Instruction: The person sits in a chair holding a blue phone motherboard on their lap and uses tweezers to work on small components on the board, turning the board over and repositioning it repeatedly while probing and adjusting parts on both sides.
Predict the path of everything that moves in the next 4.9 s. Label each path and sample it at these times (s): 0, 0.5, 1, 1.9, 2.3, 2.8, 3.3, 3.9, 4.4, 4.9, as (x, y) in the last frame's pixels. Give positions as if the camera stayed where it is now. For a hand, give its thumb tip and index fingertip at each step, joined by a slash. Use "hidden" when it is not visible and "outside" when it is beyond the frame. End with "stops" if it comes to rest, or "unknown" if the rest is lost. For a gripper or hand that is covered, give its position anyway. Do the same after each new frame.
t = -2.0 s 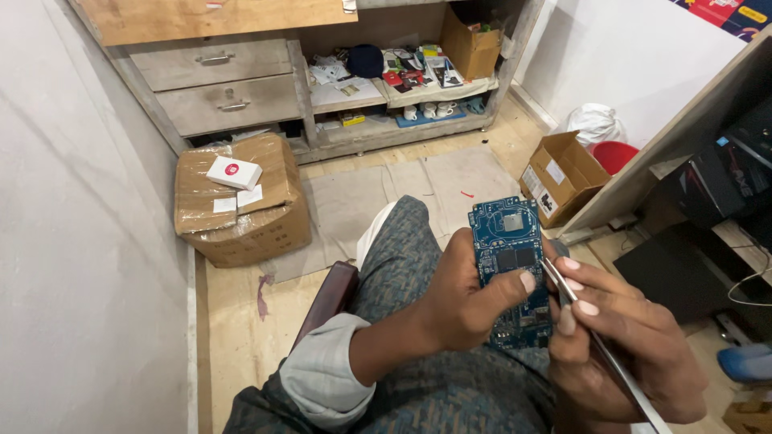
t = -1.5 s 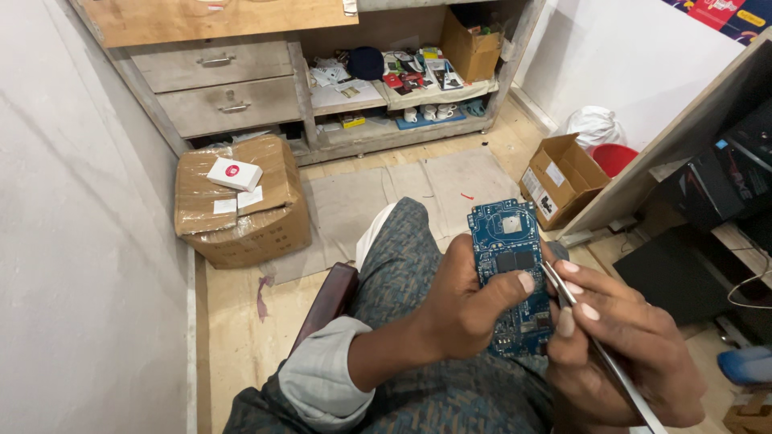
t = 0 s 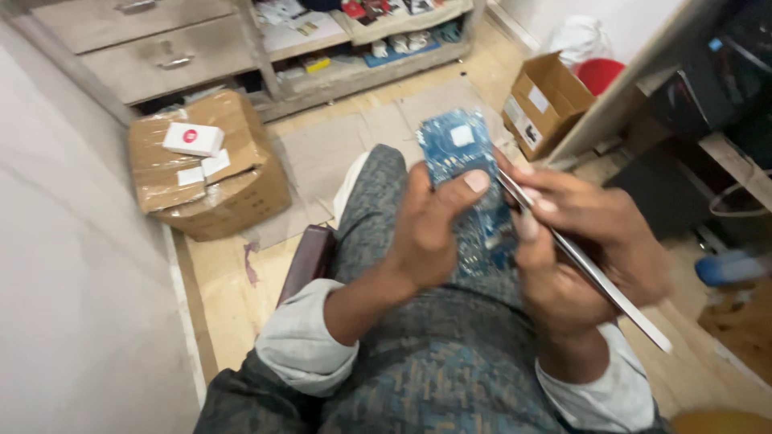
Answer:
blue phone motherboard: (469, 192) (472, 198) (466, 195) (465, 185) (468, 183) (467, 181) (462, 180) (455, 180) stops
metal tweezers: (583, 260) (583, 296) (558, 293) (557, 273) (561, 270) (556, 269) (557, 270) (550, 271) stops
left hand: (476, 182)/(503, 180) (456, 168)/(506, 193) (453, 171)/(504, 193) (472, 177)/(492, 174) (456, 168)/(504, 183) (455, 172)/(507, 179) (447, 169)/(498, 179) (393, 145)/(489, 180) (396, 148)/(490, 182) (400, 153)/(489, 186)
right hand: (531, 203)/(547, 201) (537, 236)/(557, 230) (528, 243)/(545, 228) (520, 220)/(538, 215) (518, 219)/(538, 215) (516, 217)/(534, 213) (514, 207)/(534, 210) (506, 205)/(527, 211) (501, 220)/(526, 216) (499, 220)/(522, 219)

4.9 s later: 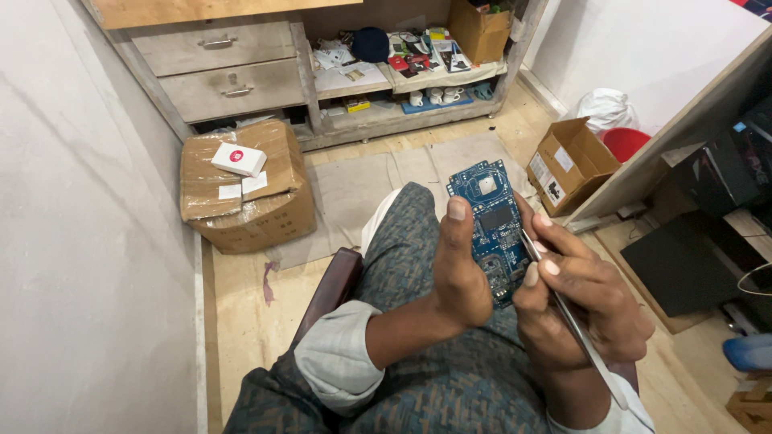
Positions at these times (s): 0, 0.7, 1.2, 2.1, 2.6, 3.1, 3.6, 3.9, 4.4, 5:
metal tweezers: (572, 318) (578, 325) (576, 326) (581, 327) (577, 329) (574, 336) (577, 337) (579, 339) (577, 336) (574, 334)

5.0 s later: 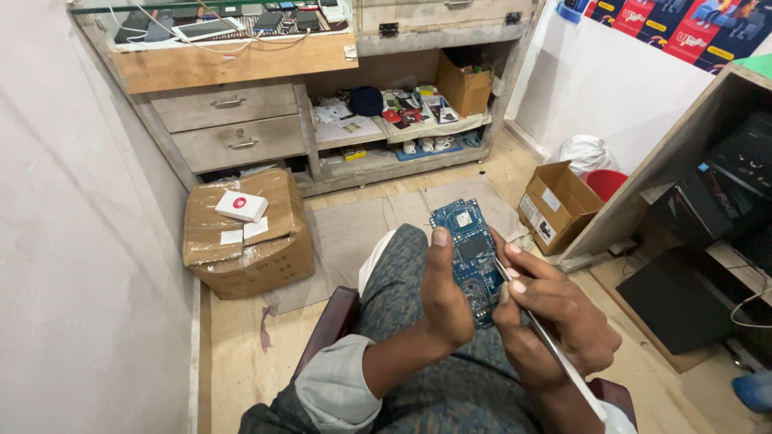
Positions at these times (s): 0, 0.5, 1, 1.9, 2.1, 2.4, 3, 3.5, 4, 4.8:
blue phone motherboard: (474, 263) (475, 263) (474, 263) (476, 262) (474, 261) (474, 260) (477, 260) (506, 262) (508, 265) (508, 268)
metal tweezers: (550, 340) (549, 340) (551, 337) (548, 338) (549, 333) (549, 336) (564, 330) (626, 309) (632, 259) (638, 273)
left hand: (433, 231)/(496, 254) (432, 234)/(497, 252) (434, 238)/(488, 245) (437, 233)/(498, 252) (436, 233)/(494, 248) (437, 233)/(499, 247) (441, 232)/(502, 253) (525, 253)/(534, 252) (540, 262)/(535, 263) (537, 264)/(534, 265)
right hand: (503, 290)/(516, 289) (502, 287)/(518, 284) (507, 283)/(520, 285) (503, 287)/(521, 282) (500, 287)/(520, 286) (504, 287)/(521, 284) (527, 274)/(536, 276) (567, 263)/(621, 233) (565, 258)/(628, 222) (578, 266)/(591, 273)

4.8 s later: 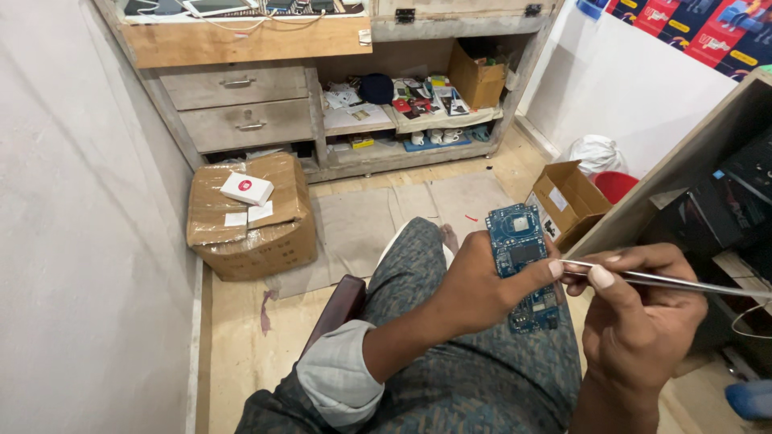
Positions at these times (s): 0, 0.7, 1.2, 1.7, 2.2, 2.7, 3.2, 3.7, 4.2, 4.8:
blue phone motherboard: (525, 268) (521, 262) (512, 253) (499, 239) (529, 244) (589, 300) (572, 290) (579, 265) (568, 266) (558, 255)
metal tweezers: (667, 281) (678, 311) (639, 345) (609, 319) (662, 310) (713, 295) (705, 309) (671, 356) (636, 338) (609, 325)
left hand: (557, 265)/(553, 266) (551, 261)/(546, 256) (536, 242)/(537, 239) (519, 224)/(523, 227) (531, 232)/(553, 227) (560, 280)/(586, 274) (570, 290)/(591, 275) (553, 268)/(576, 251) (553, 274)/(575, 251) (545, 265)/(564, 240)
right hand: (601, 269)/(614, 278) (614, 269)/(633, 283) (570, 299)/(592, 299) (538, 296)/(554, 290) (592, 282)/(612, 290) (673, 283)/(682, 281) (648, 274)/(675, 278) (601, 286)/(627, 296) (573, 269)/(589, 272) (576, 265)/(576, 261)

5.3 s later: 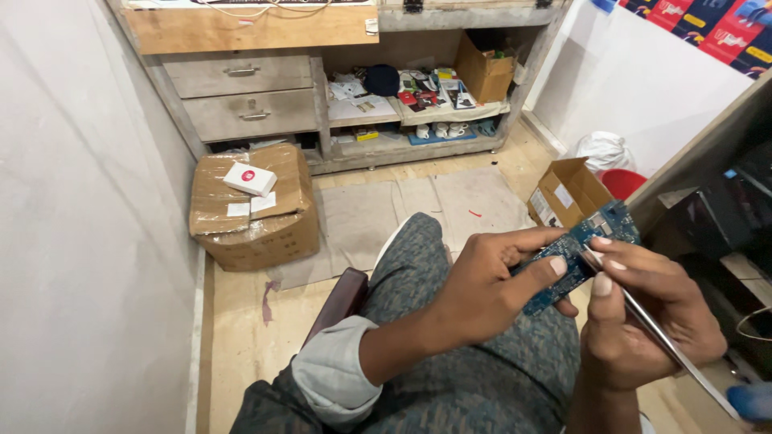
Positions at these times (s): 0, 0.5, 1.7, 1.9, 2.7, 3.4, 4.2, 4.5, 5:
blue phone motherboard: (574, 257) (577, 251) (571, 238) (572, 239) (583, 249) (584, 256) (588, 257) (583, 259) (579, 260)
metal tweezers: (661, 338) (648, 323) (646, 316) (619, 323) (694, 357) (655, 351) (633, 339) (616, 334) (615, 341)
left hand: (560, 265)/(580, 241) (561, 256)/(584, 241) (554, 241)/(577, 226) (554, 242)/(576, 229) (557, 251)/(583, 240) (564, 255)/(588, 246) (564, 260)/(588, 245) (560, 267)/(577, 244) (561, 271)/(578, 244)
right hand: (608, 272)/(611, 270) (602, 266)/(617, 273) (603, 253)/(615, 258) (578, 276)/(593, 271) (656, 308)/(684, 319) (611, 292)/(649, 302) (593, 290)/(615, 295) (578, 283)/(597, 286) (578, 278)/(598, 286)

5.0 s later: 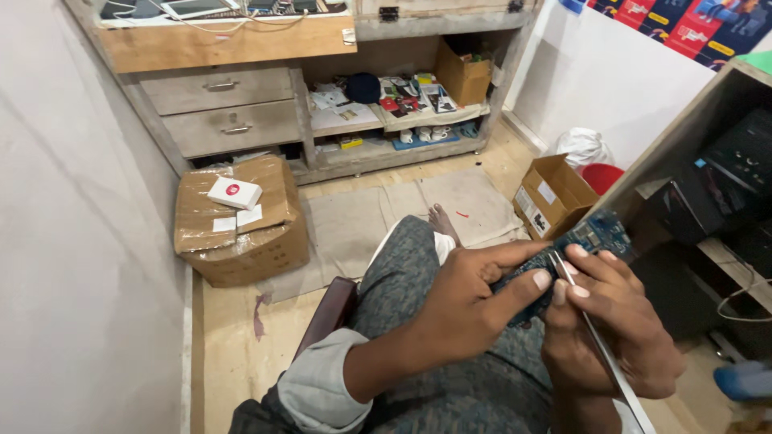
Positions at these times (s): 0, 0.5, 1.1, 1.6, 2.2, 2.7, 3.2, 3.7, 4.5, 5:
blue phone motherboard: (562, 265) (557, 264) (549, 258) (550, 255) (556, 257) (558, 255) (559, 257) (557, 259) (555, 247) (555, 260)
metal tweezers: (602, 346) (605, 348) (591, 343) (595, 341) (600, 340) (601, 343) (596, 343) (593, 344) (647, 356) (611, 331)
left hand: (544, 277)/(561, 249) (538, 274)/(558, 245) (537, 268)/(556, 252) (537, 263)/(550, 246) (544, 268)/(556, 244) (547, 267)/(557, 243) (545, 269)/(554, 246) (541, 271)/(553, 247) (540, 247)/(557, 236) (541, 260)/(562, 248)
right hand: (561, 284)/(582, 291) (564, 280)/(584, 279) (551, 272)/(575, 280) (549, 270)/(574, 277) (558, 275)/(582, 282) (552, 277)/(579, 286) (554, 279)/(582, 290) (548, 280)/(576, 289) (632, 326)/(642, 329) (562, 275)/(598, 278)

